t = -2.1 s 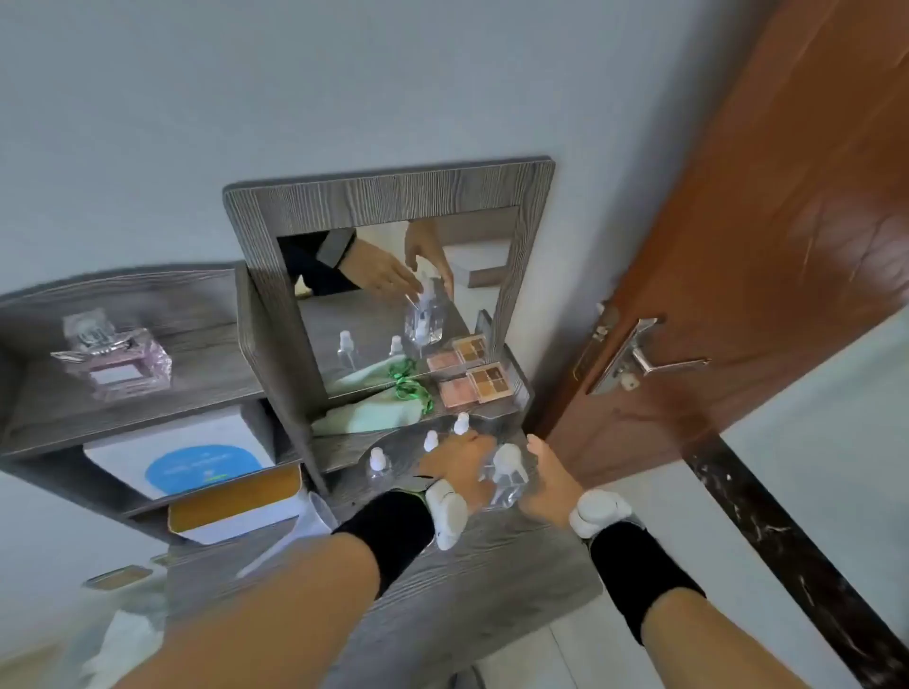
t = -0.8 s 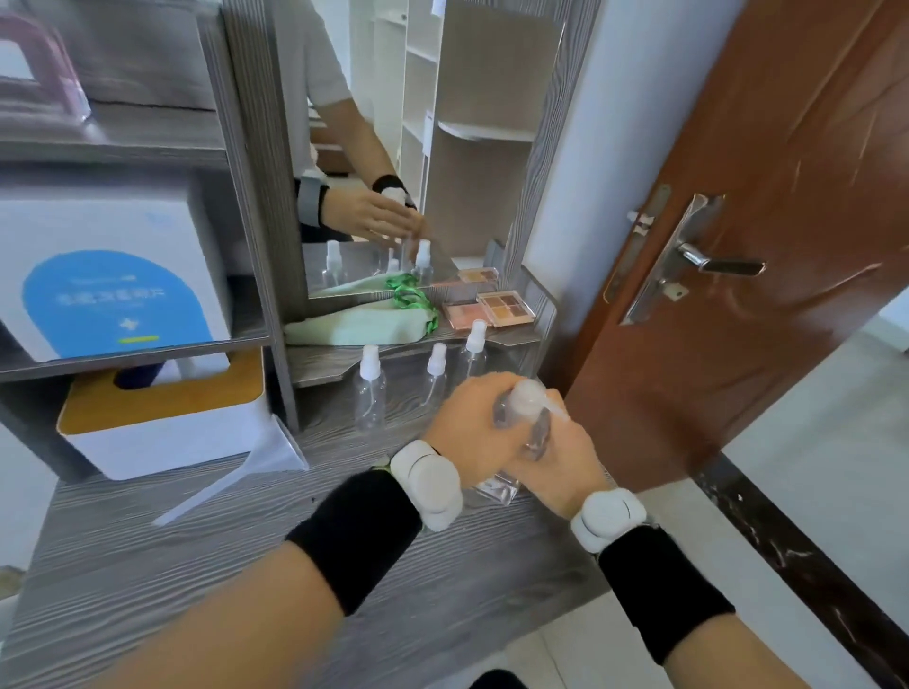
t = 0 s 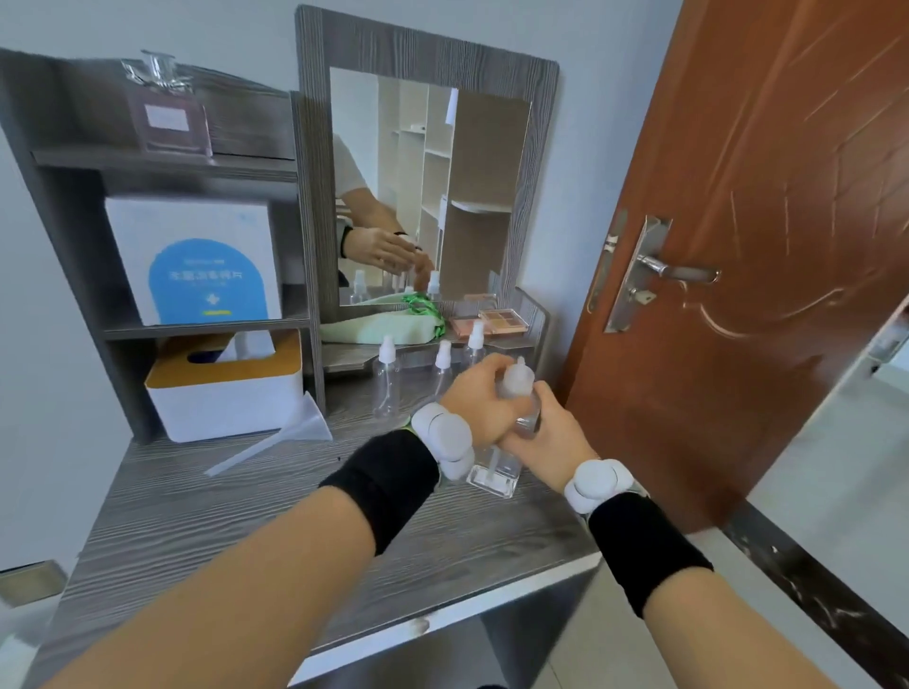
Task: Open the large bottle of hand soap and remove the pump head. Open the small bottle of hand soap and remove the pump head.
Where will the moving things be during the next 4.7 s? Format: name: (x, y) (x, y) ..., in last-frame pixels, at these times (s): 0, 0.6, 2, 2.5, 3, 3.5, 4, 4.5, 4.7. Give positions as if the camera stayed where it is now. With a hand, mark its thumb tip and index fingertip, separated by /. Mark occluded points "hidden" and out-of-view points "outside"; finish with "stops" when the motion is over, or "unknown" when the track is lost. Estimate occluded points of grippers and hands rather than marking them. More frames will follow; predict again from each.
large clear square bottle: (503, 450) (504, 451) (530, 433) (531, 433) (531, 432) (532, 427) (528, 425) (528, 437) (528, 437)
large white pump head with tube: (517, 381) (519, 380) (470, 313) (404, 438) (411, 465) (387, 474) stops
small clear bottle: (472, 359) (472, 359) (472, 359) (472, 359) (472, 359) (476, 371) (480, 384) (439, 428) (400, 457)
small white spray pump head: (476, 335) (476, 335) (476, 335) (476, 335) (476, 335) (466, 342) (452, 350) (433, 362) (389, 404)
left hand: (530, 396)/(520, 374) (514, 393)/(529, 349) (485, 292)/(450, 291) (391, 419)/(375, 416) (391, 445)/(373, 442) (485, 348)/(492, 305) (479, 349)/(483, 343) (451, 373)/(444, 369) (411, 424)/(403, 421)
right hand: (485, 431)/(515, 407) (483, 430)/(518, 405) (514, 417)/(558, 412) (515, 416)/(562, 408) (515, 416)/(561, 406) (517, 413)/(562, 405) (512, 411)/(559, 401) (431, 438)/(447, 402) (372, 481)/(387, 451)

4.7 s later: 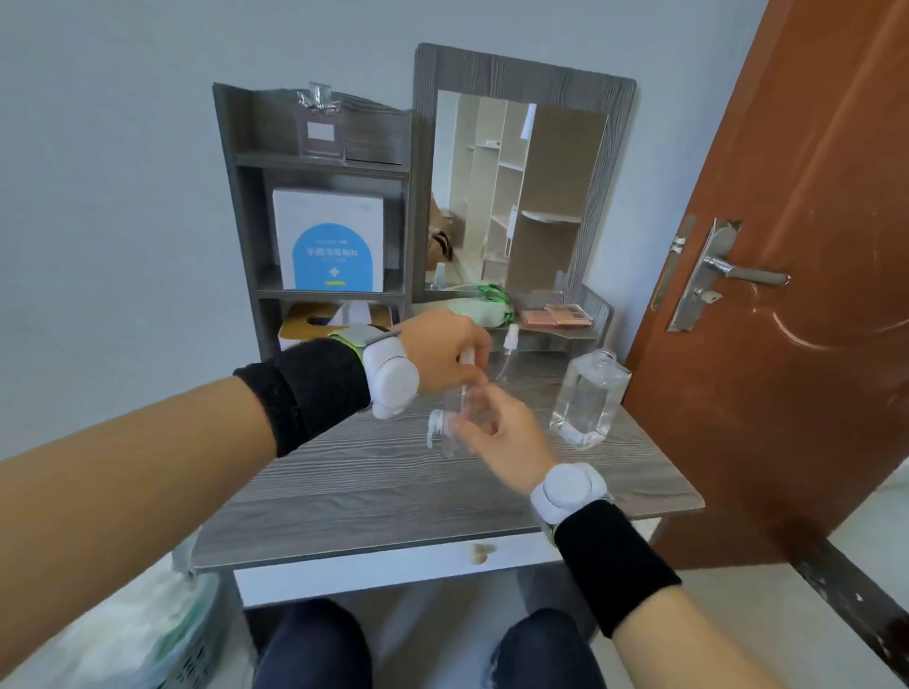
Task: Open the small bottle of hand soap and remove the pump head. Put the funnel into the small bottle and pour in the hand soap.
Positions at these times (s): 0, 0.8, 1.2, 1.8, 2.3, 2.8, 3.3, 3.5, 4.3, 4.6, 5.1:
small clear bottle: (469, 412) (440, 443) (449, 442) (449, 435) (449, 434) (442, 430) (441, 428) (450, 430) (465, 438) (441, 443) (441, 443)
small white spray pump head: (467, 357) (452, 385) (454, 385) (439, 355) (341, 408) (348, 445) (348, 445) (348, 445) hidden hidden hidden
translucent plastic funnel: (391, 380) (391, 380) (391, 380) (391, 380) (391, 380) (391, 381) (410, 339) (416, 283) (480, 347) (491, 359) (494, 361)
left hand: (484, 374)/(478, 372) (459, 393)/(468, 380) (471, 401)/(447, 393) (471, 352)/(439, 365) (372, 397)/(357, 402) (366, 396)/(354, 390) (380, 374)/(366, 379) (433, 335)/(423, 346) (489, 392)/(468, 405) (490, 393)/(470, 403) (492, 392)/(479, 399)
right hand: (449, 418)/(460, 401) (430, 441)/(441, 431) (441, 440)/(450, 425) (441, 440)/(455, 436) (445, 443)/(457, 440) (443, 444)/(456, 441) (442, 442)/(454, 439) (449, 442)/(463, 438) (461, 443)/(477, 438) (477, 441)/(497, 428) (566, 401)/(631, 393)

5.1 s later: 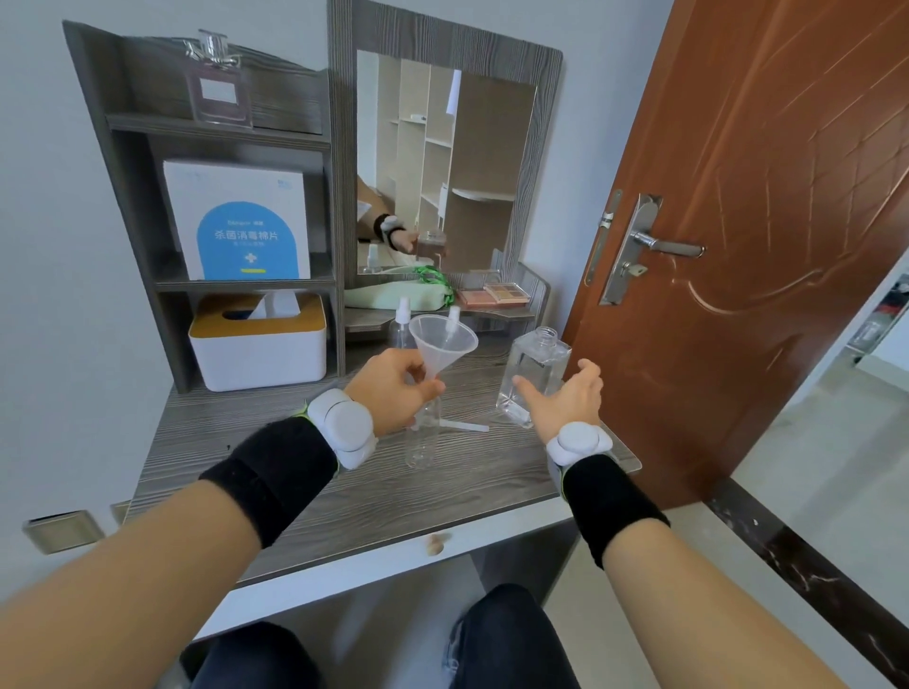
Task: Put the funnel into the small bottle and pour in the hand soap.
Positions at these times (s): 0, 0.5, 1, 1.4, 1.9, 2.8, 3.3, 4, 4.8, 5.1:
large clear square bottle: (531, 376) (526, 378) (504, 320) (492, 301) (489, 293) (479, 288) (478, 286) stops
translucent plastic funnel: (440, 345) (436, 342) (415, 327) (419, 334) (415, 336) (411, 337) stops
left hand: (441, 379)/(427, 386) (435, 376)/(426, 383) (412, 367)/(395, 376) (416, 375)/(400, 383) (410, 373)/(387, 385) (413, 378)/(393, 391) stops
right hand: (515, 381)/(575, 367) (509, 382)/(554, 373) (482, 336)/(533, 303) (476, 325)/(510, 277) (484, 330)/(505, 269) (479, 325)/(496, 261) (476, 325)/(493, 257) (479, 320)/(493, 253) (484, 316)/(495, 252) (488, 315)/(495, 249)

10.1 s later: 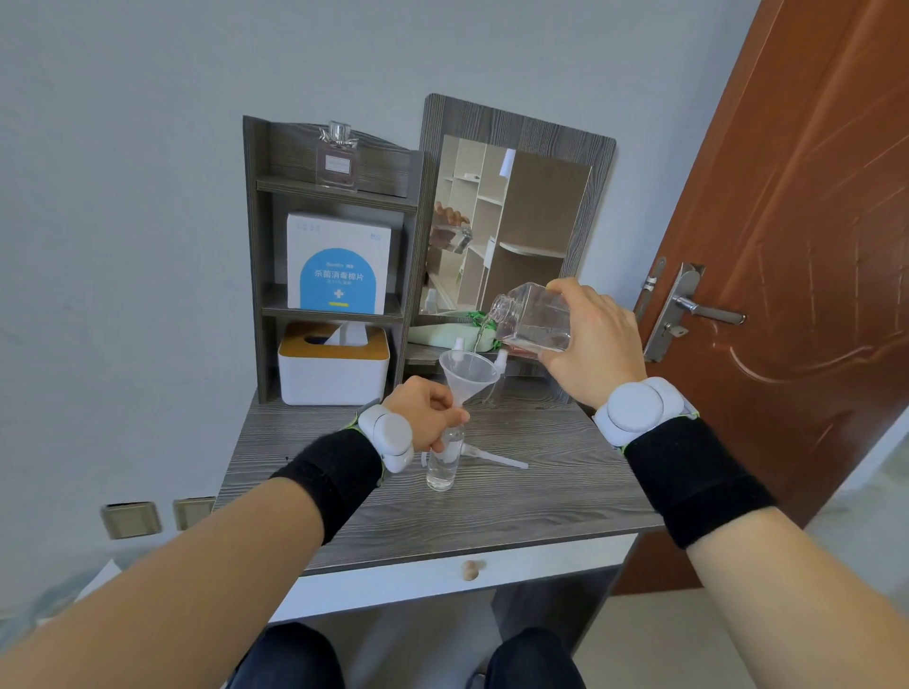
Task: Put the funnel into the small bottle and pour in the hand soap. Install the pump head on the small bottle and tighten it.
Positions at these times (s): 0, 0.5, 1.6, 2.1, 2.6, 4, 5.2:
large clear square bottle: (533, 318) (533, 324) (535, 450) (539, 442) stops
small white spray pump head: hidden hidden hidden (358, 466) (358, 466) (356, 459) (410, 350)
translucent plastic funnel: (466, 376) (466, 376) (466, 373) (463, 346) (429, 307) (403, 407) (403, 407)
left hand: (465, 411)/(447, 421) (464, 412)/(444, 421) (465, 408)/(446, 418) (467, 381)/(446, 397) (450, 338)/(437, 356) (364, 467)/(352, 458) (419, 364)/(415, 361)
right hand: (544, 347)/(549, 293) (542, 352)/(547, 298) (526, 465)/(552, 436) (524, 406)/(559, 358) (423, 444)/(455, 406) (434, 450)/(444, 418) (434, 449)/(444, 416)

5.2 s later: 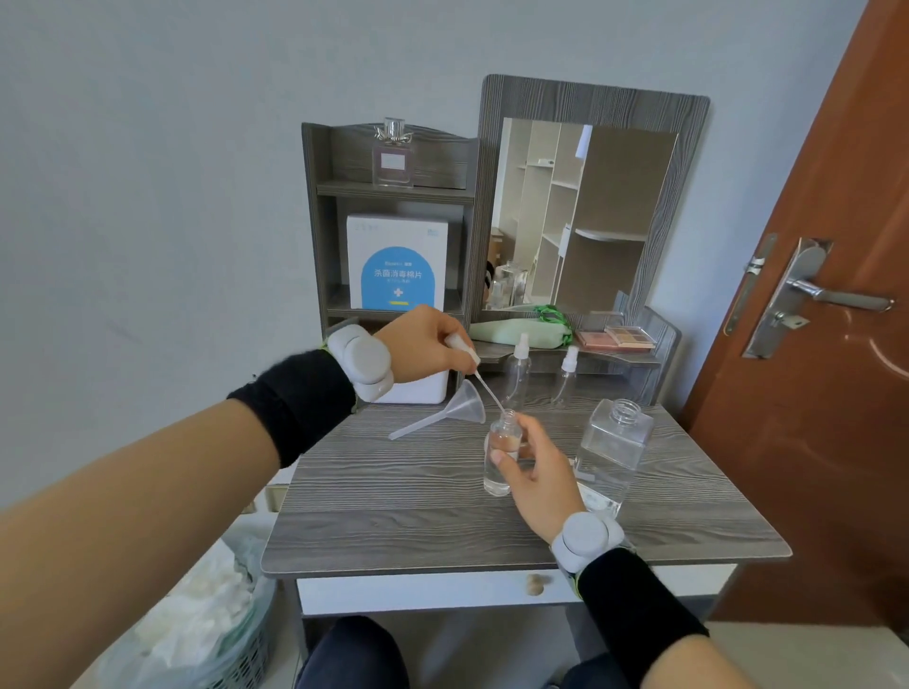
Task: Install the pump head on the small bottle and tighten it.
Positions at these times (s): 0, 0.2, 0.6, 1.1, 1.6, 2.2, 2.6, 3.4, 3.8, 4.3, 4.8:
small clear bottle: (501, 456) (502, 455) (501, 458) (501, 458) (501, 456) (500, 458) (500, 458) (510, 467) (498, 433) (509, 429) (501, 454)
small white spray pump head: (462, 349) (496, 379) (510, 402) (510, 403) (508, 402) (509, 402) (510, 404) (491, 408) (482, 405) (489, 398) (484, 423)
left hand: (475, 363)/(472, 360) (511, 398)/(496, 391) (518, 423)/(502, 416) (511, 425)/(521, 411) (518, 430)/(527, 401) (523, 422)/(504, 412) (522, 426)/(498, 415) (503, 399)/(496, 397) (477, 395)/(482, 391) (449, 351)/(455, 352) (435, 396)/(436, 397)
right hand: (494, 452)/(505, 417) (494, 452)/(504, 423) (496, 456)/(501, 433) (495, 454)/(501, 430) (495, 454)/(501, 430) (495, 455)/(503, 427) (496, 454)/(500, 432) (478, 431)/(483, 429) (474, 428)/(490, 428) (488, 422)/(506, 420) (482, 457)/(493, 422)

